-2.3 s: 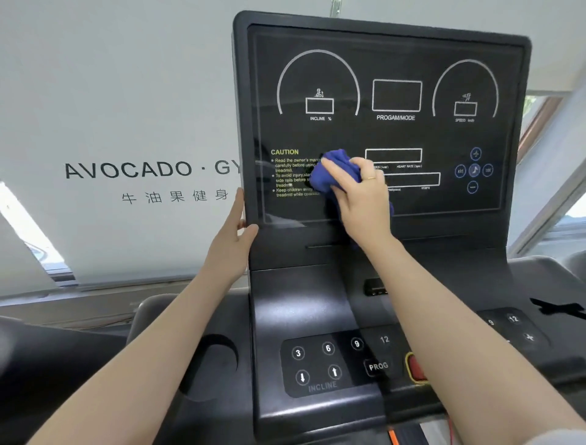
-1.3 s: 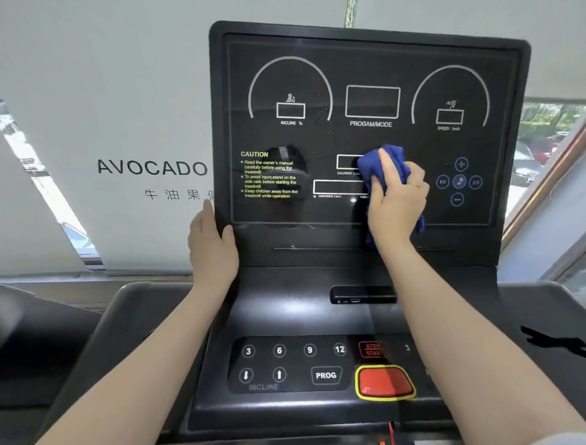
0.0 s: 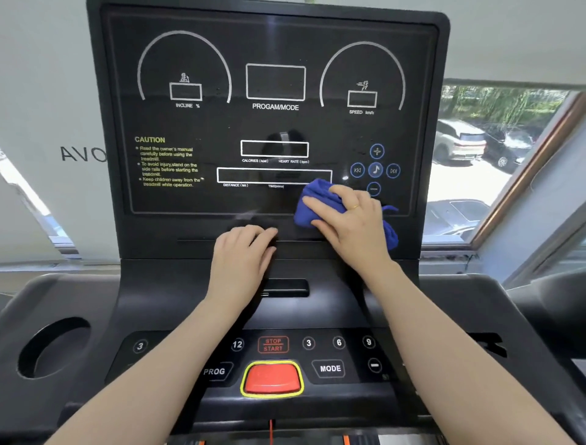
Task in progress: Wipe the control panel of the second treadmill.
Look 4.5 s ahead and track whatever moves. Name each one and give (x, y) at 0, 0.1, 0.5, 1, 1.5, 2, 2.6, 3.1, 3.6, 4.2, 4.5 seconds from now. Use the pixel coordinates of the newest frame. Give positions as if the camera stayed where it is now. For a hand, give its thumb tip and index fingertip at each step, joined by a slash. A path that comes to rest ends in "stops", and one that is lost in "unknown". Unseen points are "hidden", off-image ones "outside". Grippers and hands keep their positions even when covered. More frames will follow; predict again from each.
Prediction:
blue cleaning cloth: (322, 202) (344, 190) (328, 214) (397, 171) (387, 172) (309, 166) (248, 157) (140, 174) (155, 130) (226, 98) (131, 104)
left hand: (270, 246)/(270, 237) (269, 243)/(269, 242) (278, 241)/(268, 246) (284, 236)/(267, 246) (284, 235)/(266, 245) (281, 237)/(266, 246) (118, 196)/(113, 169) (108, 181)/(119, 159) (123, 172)/(113, 139) (115, 126)/(101, 89) (119, 131)/(105, 90)
right hand: (315, 214)/(309, 195) (338, 201)/(335, 182) (313, 230)/(307, 212) (387, 180)/(389, 160) (380, 186)/(377, 162) (305, 187)/(304, 160) (232, 174)/(243, 146) (146, 198)/(130, 169) (148, 148)/(150, 123) (218, 113)/(222, 85) (130, 121)/(128, 94)

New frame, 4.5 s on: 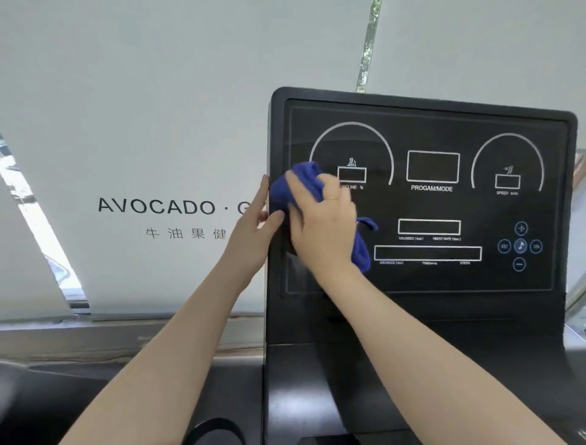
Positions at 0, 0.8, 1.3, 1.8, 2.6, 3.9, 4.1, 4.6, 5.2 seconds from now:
blue cleaning cloth: (298, 186) (335, 159) (367, 128) (297, 120) (318, 124) (472, 112) (431, 140) (509, 118) (527, 138)
left hand: (281, 210)/(269, 172) (281, 208)/(268, 171) (281, 191)/(275, 158) (278, 175)/(268, 141) (275, 178)/(266, 148) (386, 212)/(343, 157) (384, 214)/(342, 158) (388, 211)/(352, 157) (466, 250)/(443, 193)
right hand: (297, 202)/(293, 176) (323, 181)/(327, 150) (363, 137)/(370, 109) (295, 140)/(292, 111) (318, 143)/(314, 114) (467, 120)/(472, 91) (428, 157)/(421, 133) (503, 129)/(505, 102) (519, 154)/(518, 129)

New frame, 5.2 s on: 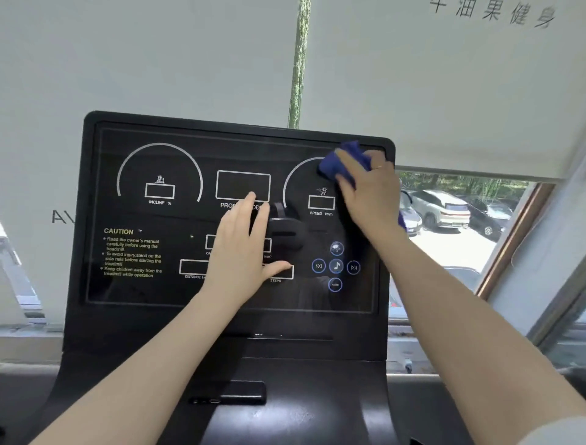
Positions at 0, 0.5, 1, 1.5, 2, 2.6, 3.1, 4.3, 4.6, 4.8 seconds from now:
blue cleaning cloth: (346, 161) (328, 209) (342, 156) (188, 141) (212, 142) (170, 176) (159, 219) (352, 195) (286, 281) (361, 219)
left hand: (283, 268)/(259, 211) (259, 286)/(243, 228) (241, 256)/(231, 220) (100, 213)/(85, 183) (93, 216)/(80, 182) (91, 218)/(81, 188) (85, 221)/(72, 197) (233, 289)/(176, 243) stops
right hand: (340, 177)/(339, 153) (323, 230)/(323, 200) (341, 166)/(345, 144) (170, 160)/(182, 131) (206, 157)/(209, 130) (171, 196)/(166, 173) (162, 247)/(153, 218) (348, 216)/(346, 185) (296, 299)/(272, 277) (362, 241)/(358, 212)

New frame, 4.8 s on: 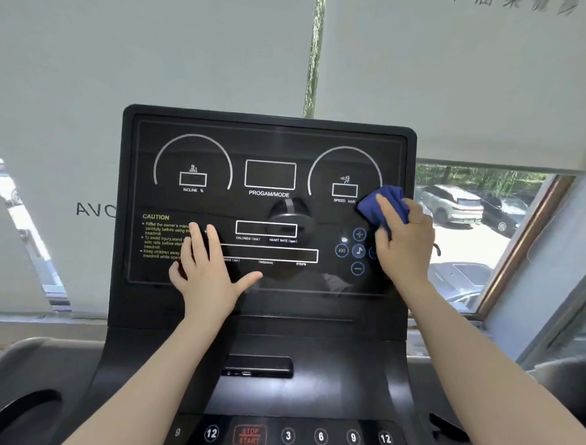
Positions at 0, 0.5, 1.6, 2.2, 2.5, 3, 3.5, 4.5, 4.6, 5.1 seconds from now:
blue cleaning cloth: (383, 206) (296, 269) (154, 253) (125, 312) (165, 326) (195, 358) (295, 358) (165, 440) outside outside
left hand: (260, 271)/(206, 227) (253, 267)/(208, 227) (124, 296)/(131, 264) (119, 307)/(121, 276) (121, 309)/(123, 276) (115, 309)/(120, 279) (210, 356)/(208, 344) (135, 380)/(170, 351) (110, 371)/(147, 347) (79, 392)/(106, 370)
right hand: (384, 226)/(380, 199) (304, 293)/(290, 263) (163, 275)/(150, 249) (115, 347)/(120, 313) (182, 344)/(164, 323) (185, 376)/(186, 359) (305, 382)/(292, 353) outside/(144, 431) outside outside/(103, 417)

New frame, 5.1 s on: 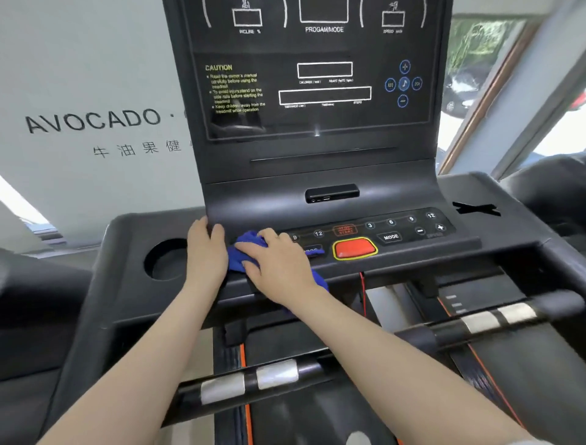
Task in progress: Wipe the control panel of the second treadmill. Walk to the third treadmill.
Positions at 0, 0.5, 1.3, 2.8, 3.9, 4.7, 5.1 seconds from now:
blue cleaning cloth: (251, 252) (324, 220) (404, 199) (338, 292) hidden outside outside
left hand: (216, 224)/(223, 210) (232, 245)/(225, 225) (273, 252)/(241, 243) (308, 246)/(325, 238) unknown
right hand: (245, 259)/(239, 239) (324, 229)/(325, 216) (414, 207)/(405, 197) (336, 294)/(334, 251) unknown

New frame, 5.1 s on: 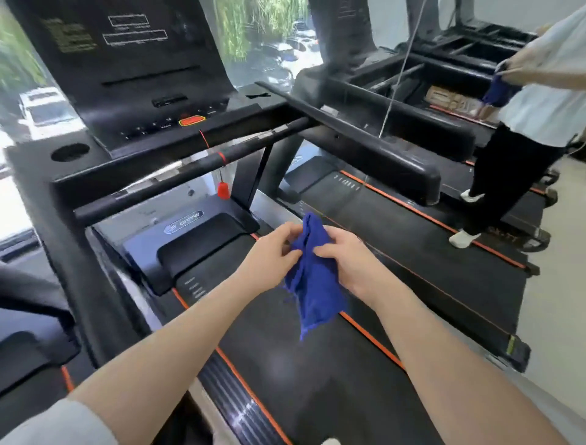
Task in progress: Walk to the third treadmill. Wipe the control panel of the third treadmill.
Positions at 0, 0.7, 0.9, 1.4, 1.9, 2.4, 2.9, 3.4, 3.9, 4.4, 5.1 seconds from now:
blue cleaning cloth: (314, 275) (280, 151) (261, 134) (213, 99) (143, 86) outside outside (56, 25) outside (92, 76) (72, 58)
left hand: (296, 251)/(308, 238) (288, 135)/(285, 132) (264, 124)/(263, 118) (212, 98)/(207, 97) (137, 82)/(131, 81) outside outside outside outside (27, 30)/(14, 23) (30, 29)/(18, 27)
right hand: (314, 253)/(299, 239) (281, 132)/(273, 125) (258, 112)/(255, 107) (211, 82)/(204, 81) (135, 71)/(123, 68) outside outside (73, 33)/(59, 27) (75, 4)/outside (104, 78)/(86, 76) (83, 68)/(66, 57)

